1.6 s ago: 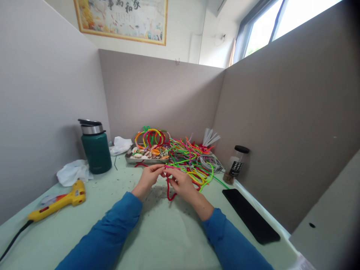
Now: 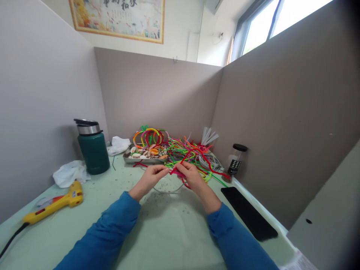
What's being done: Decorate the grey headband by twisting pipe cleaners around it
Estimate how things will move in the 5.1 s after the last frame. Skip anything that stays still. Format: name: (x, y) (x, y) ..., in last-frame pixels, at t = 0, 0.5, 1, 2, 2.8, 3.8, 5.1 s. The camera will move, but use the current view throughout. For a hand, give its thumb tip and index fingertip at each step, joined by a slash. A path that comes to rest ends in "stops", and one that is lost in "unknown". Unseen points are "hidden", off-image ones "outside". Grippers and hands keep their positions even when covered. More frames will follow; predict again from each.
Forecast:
red pipe cleaner: (201, 154) (198, 160) (197, 156) (183, 174) (164, 185) stops
right hand: (176, 164)/(176, 169) (177, 164)/(177, 170) (176, 166)/(177, 172) (175, 166)/(174, 173) (173, 171)/(173, 172) stops

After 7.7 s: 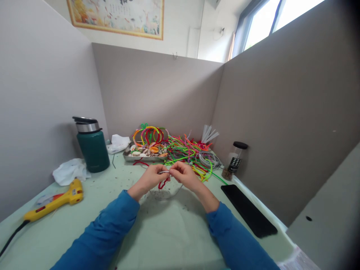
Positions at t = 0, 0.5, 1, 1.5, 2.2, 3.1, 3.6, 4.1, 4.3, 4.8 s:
grey headband with pink wrapping: (167, 184) (167, 184) (167, 180) (164, 178) (163, 178) (166, 182) stops
red pipe cleaner: (163, 185) (163, 186) (167, 186) (167, 179) (170, 170) (173, 167) (172, 155) (175, 146) (174, 152) (174, 153)
left hand: (170, 174)/(169, 176) (170, 174)/(170, 176) (170, 168)/(169, 174) (166, 163)/(165, 169) (165, 165)/(164, 168) (171, 173)/(169, 172) (166, 166)/(165, 172) (164, 165)/(164, 170) (164, 165)/(164, 167) (166, 169)/(164, 165)
right hand: (170, 170)/(172, 172) (170, 170)/(171, 172) (173, 166)/(172, 168) (165, 176)/(169, 178) (169, 172)/(167, 173) (176, 168)/(173, 165) (176, 169)/(172, 165) (174, 166)/(171, 162) (169, 170)/(166, 168) (170, 169)/(168, 170)

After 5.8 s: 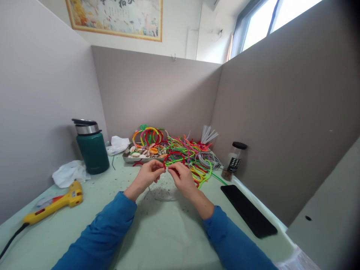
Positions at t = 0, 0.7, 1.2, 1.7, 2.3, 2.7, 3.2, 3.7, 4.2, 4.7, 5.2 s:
grey headband with pink wrapping: (164, 184) (166, 184) (166, 184) (167, 184) (166, 187) (165, 186) (166, 187) (166, 187) (166, 187) (166, 188) (168, 193)
red pipe cleaner: (175, 153) (171, 159) (176, 160) (179, 159) (177, 154) (175, 154) (175, 154) (175, 154) (176, 154) (178, 153) (178, 169)
left hand: (166, 169)/(164, 168) (168, 170)/(168, 171) (169, 170)/(169, 168) (168, 169)/(171, 168) (170, 171)/(170, 172) (165, 167)/(166, 168) (167, 168)/(166, 170) (168, 171)/(167, 172) (168, 171)/(167, 171) (167, 170)/(166, 171) (171, 175)/(170, 175)
right hand: (171, 170)/(168, 171) (171, 169)/(168, 166) (172, 168)/(172, 171) (174, 166)/(175, 170) (172, 167)/(169, 169) (169, 171)/(167, 171) (170, 171)/(167, 172) (170, 171)/(168, 171) (170, 171)/(169, 171) (185, 157)/(183, 160) (174, 170)/(169, 168)

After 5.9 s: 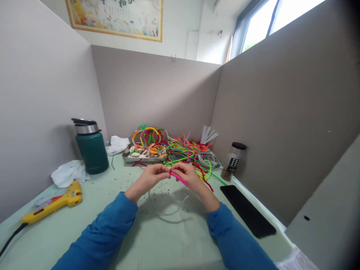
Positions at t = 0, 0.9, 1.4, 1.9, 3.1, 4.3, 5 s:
red pipe cleaner: (194, 167) (196, 171) (168, 178) (168, 182) (168, 182) (167, 185) (167, 198)

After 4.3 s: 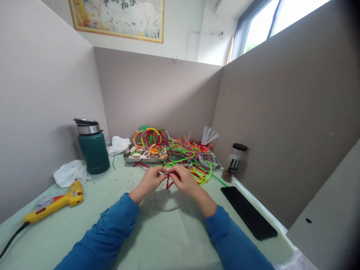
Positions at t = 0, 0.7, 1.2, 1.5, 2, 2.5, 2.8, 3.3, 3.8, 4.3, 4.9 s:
grey headband with pink wrapping: (168, 191) (168, 191) (168, 192) (169, 191) (168, 193) (168, 195) (168, 194) (167, 193) (167, 198) stops
red pipe cleaner: (168, 185) (168, 199) (173, 205) (172, 203) (174, 203) (176, 192) (177, 184) (179, 172) (180, 170) (185, 157) (186, 158)
right hand: (172, 175)/(168, 173) (173, 173)/(170, 173) (172, 174)/(170, 175) (172, 173)/(170, 173) (171, 174)/(170, 176) (172, 175)/(170, 177) (171, 174)/(170, 172) (170, 174)/(170, 171) (173, 170)/(170, 167) (171, 172)/(174, 175) (172, 173)/(175, 176)

